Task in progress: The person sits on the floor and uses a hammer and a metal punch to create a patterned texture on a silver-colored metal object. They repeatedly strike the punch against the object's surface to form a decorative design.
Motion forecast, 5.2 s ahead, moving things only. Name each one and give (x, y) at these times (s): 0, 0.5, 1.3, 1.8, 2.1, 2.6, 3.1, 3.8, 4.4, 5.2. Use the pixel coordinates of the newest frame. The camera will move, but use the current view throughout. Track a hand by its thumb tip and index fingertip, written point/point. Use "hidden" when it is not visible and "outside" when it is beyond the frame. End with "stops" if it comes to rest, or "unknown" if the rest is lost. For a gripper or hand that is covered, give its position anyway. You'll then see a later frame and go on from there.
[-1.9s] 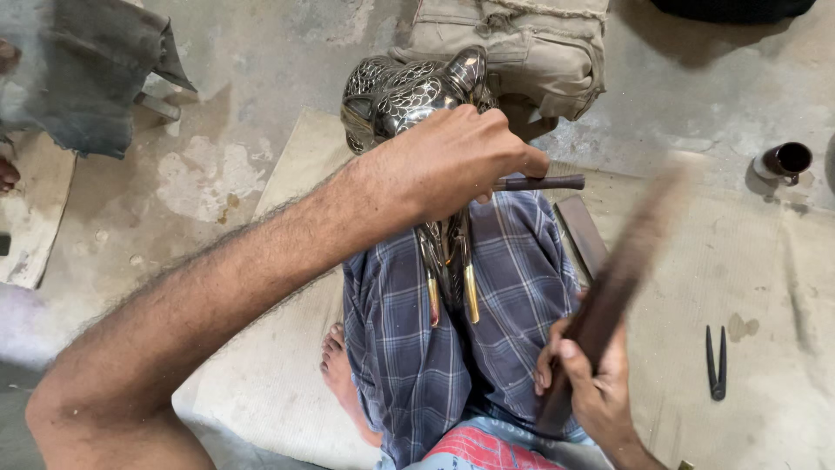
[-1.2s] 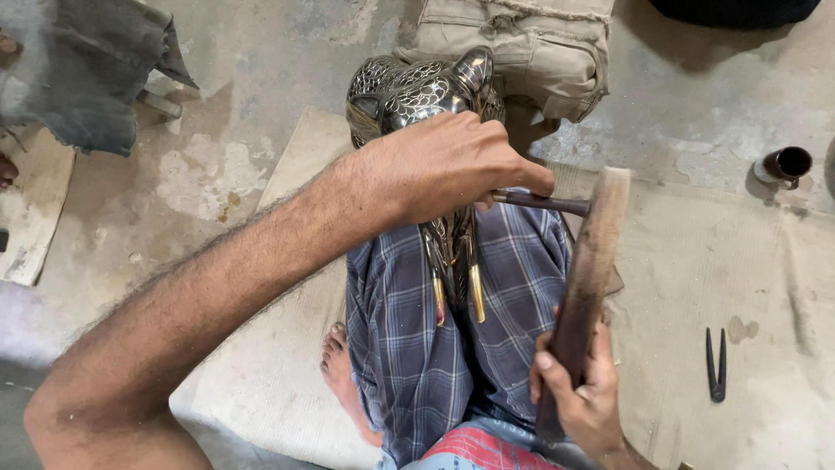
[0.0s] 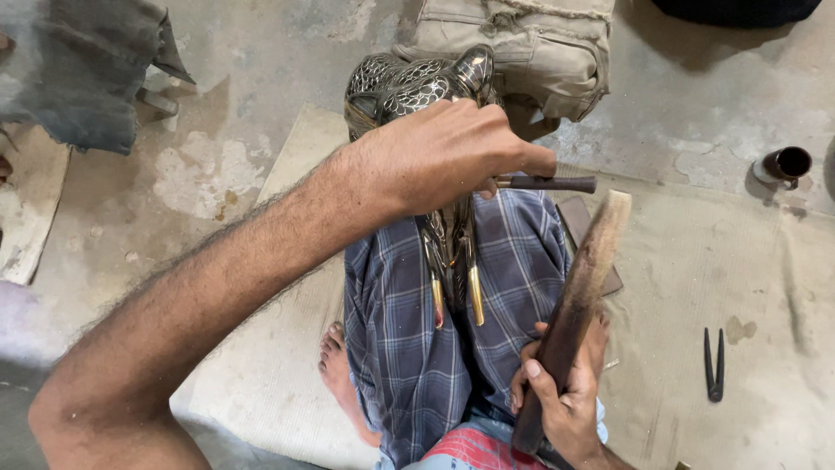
dark metal punch: (540, 183) (537, 195) (538, 177) (519, 138) (511, 129) (462, 126) (521, 142) (530, 159) (529, 159) (515, 146)
wooden stick mallet: (574, 320) (584, 309) (615, 248) (727, 134) (615, 122) (587, 91) (644, 89) (604, 168) (675, 141) (663, 115)
left hand: (503, 175)/(550, 157) (497, 178)/(546, 169) (480, 175)/(521, 158) (468, 167)/(507, 117) (471, 169)/(495, 112) (460, 167)/(457, 113) (484, 180)/(509, 122) (477, 167)/(523, 139) (470, 178)/(520, 134) (470, 181)/(505, 124)
right hand: (532, 363)/(544, 326) (540, 359)/(556, 315) (559, 329)/(573, 293) (659, 217)/(729, 161) (662, 179)/(673, 122) (676, 131)/(666, 54) (626, 161)/(665, 98) (595, 218)/(623, 181) (602, 209)/(642, 171) (620, 198)/(652, 155)

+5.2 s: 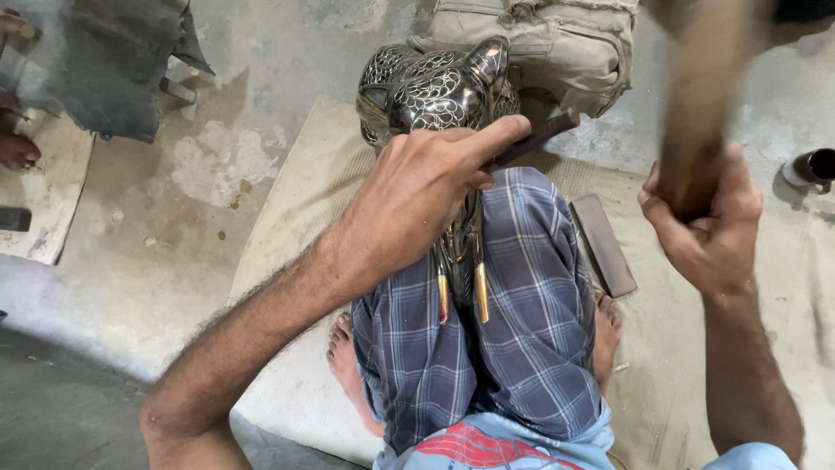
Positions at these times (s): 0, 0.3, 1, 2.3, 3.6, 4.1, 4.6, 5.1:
dark metal punch: (532, 140) (522, 131) (456, 139) (508, 124) (554, 167) (550, 204) (549, 236) (547, 202)
wooden stick mallet: (701, 104) (753, 91) (700, 44) (654, 74) (701, 156) (719, 223) (626, 244) (680, 175)
left hand: (483, 175)/(522, 116) (485, 180)/(505, 110) (469, 186)/(445, 130) (482, 175)/(495, 109) (494, 180)/(544, 149) (504, 192)/(550, 184) (515, 216)/(557, 211) (499, 186)/(545, 176)
right hand: (647, 194)/(685, 148) (673, 162)/(713, 104) (683, 103)/outside (676, 129)/(691, 33) (605, 200)/(635, 184) (595, 217)/(626, 209) (599, 216)/(634, 210) (595, 216)/(612, 207)

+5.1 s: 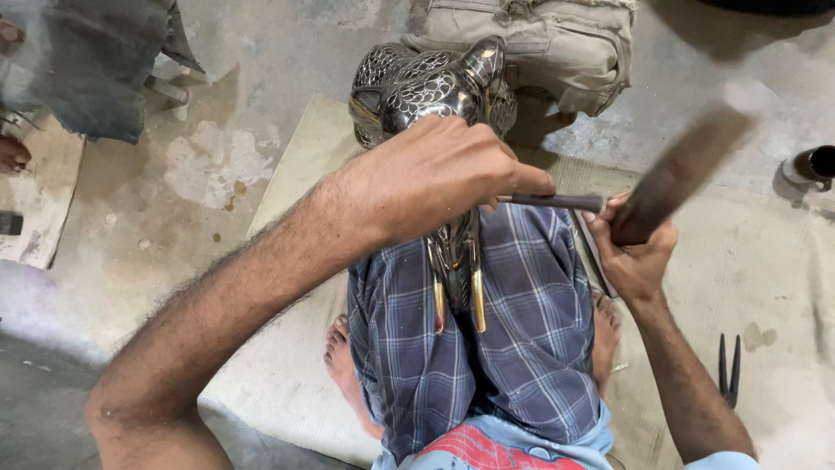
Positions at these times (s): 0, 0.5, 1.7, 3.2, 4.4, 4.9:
dark metal punch: (545, 201) (544, 215) (524, 158) (406, 164) (533, 149) (544, 183)
wooden stick mallet: (678, 172) (714, 256) (628, 129) (439, 96) (676, 126) (741, 192)
left hand: (497, 185)/(543, 175) (490, 190)/(551, 188) (460, 182)/(507, 136) (436, 177)/(394, 151) (483, 186)/(522, 127) (495, 177)/(546, 157)
right hand: (593, 214)/(610, 205) (587, 221)/(612, 220) (634, 200)/(670, 169) (582, 68)/outside (642, 173)/(657, 148) (618, 203)/(631, 186)

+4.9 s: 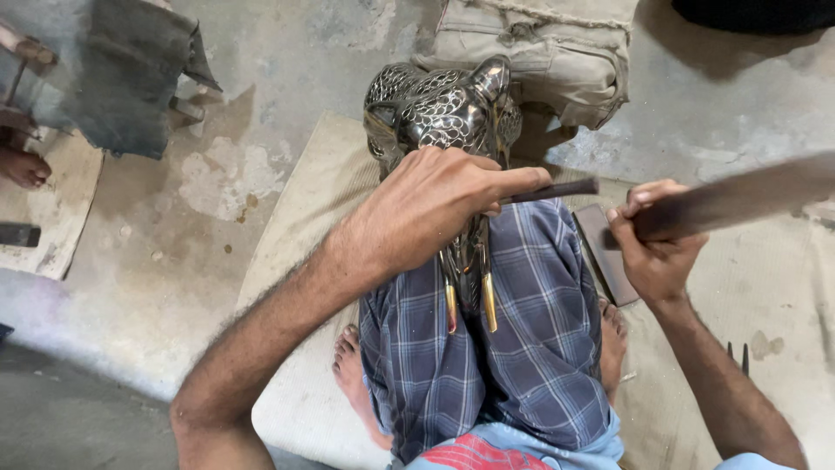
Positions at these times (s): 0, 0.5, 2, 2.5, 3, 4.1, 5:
dark metal punch: (545, 192) (528, 115) (521, 127) (510, 118) (476, 117) (531, 130) (510, 120)
wooden stick mallet: (737, 200) (743, 224) (741, 74) (676, 64) (670, 43) (600, 87) (660, 110)
left hand: (498, 187)/(546, 168) (492, 160)/(517, 112) (479, 162)/(520, 99) (482, 158)/(499, 94) (470, 160)/(463, 100) (490, 175)/(518, 114) (476, 170)/(501, 101)
right hand: (618, 212)/(631, 196) (629, 241)/(656, 224) (670, 151)/(709, 93) (667, 135)/(709, 87) (651, 96)/(682, 21) (635, 178)/(669, 143) (604, 208)/(633, 185)

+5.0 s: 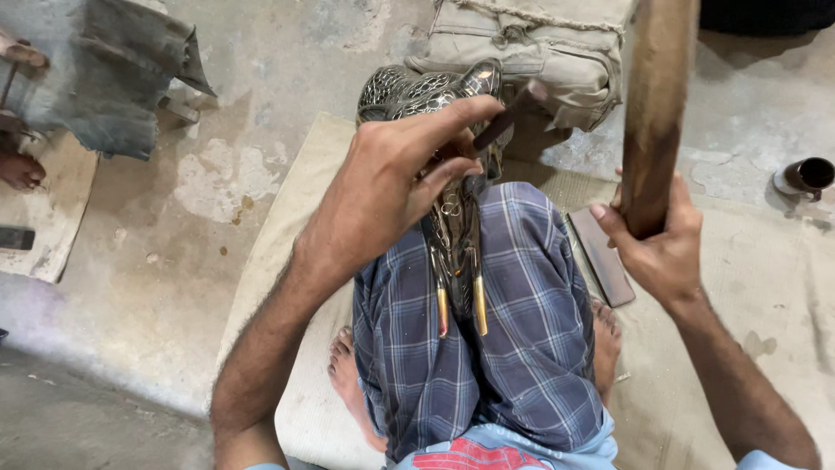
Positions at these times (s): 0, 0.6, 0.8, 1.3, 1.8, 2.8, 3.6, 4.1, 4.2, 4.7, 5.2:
dark metal punch: (504, 121) (517, 139) (513, 135) (481, 126) (434, 121) (412, 145) (433, 144) (489, 133) (499, 136) (524, 175) (521, 159)
wooden stick mallet: (655, 111) (670, 105) (733, 78) (672, 70) (597, 36) (419, 50) (566, 32) (711, 51) (580, 82) (669, 142) (654, 110)
left hand: (471, 171)/(494, 103) (472, 174)/(510, 117) (474, 176)/(502, 116) (459, 171)/(467, 110) (443, 164)/(423, 114) (439, 177)/(400, 139) (447, 179)/(418, 131) (469, 182)/(472, 122) (475, 182)/(482, 119) (472, 179)/(522, 149) (473, 192)/(510, 143)
right hand: (600, 209)/(628, 186) (661, 174)/(688, 115) (680, 162)/(704, 87) (665, 136)/(672, 80) (642, 77)/(608, 3) (609, 74)/(521, 10) (601, 77)/outside (643, 132)/(663, 82) (661, 145)/(669, 93) (617, 209)/(642, 194) (619, 202)/(644, 182)

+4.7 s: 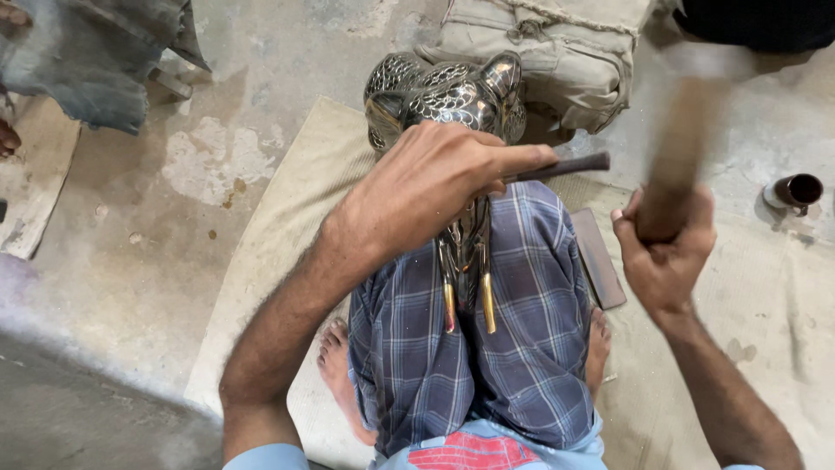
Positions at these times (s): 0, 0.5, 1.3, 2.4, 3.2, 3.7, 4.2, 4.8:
dark metal punch: (555, 168) (555, 153) (530, 132) (492, 110) (435, 125) (419, 131) (447, 122) (517, 140)
wooden stick mallet: (678, 150) (667, 118) (779, 84) (610, 32) (492, 14) (438, 37) (513, 10) (648, 64)
left hand: (500, 169)/(555, 142) (501, 183)/(547, 135) (490, 167)/(524, 107) (472, 160)/(476, 104) (455, 162)/(425, 114) (453, 165)/(408, 124) (462, 169)/(432, 114) (487, 181)/(506, 118)
right hand: (621, 211)/(648, 198) (624, 205)/(651, 187) (704, 151)/(726, 120) (692, 81)/(690, 26) (670, 40)/outside (631, 43)/outside (662, 42)/outside (704, 125)/(720, 86)

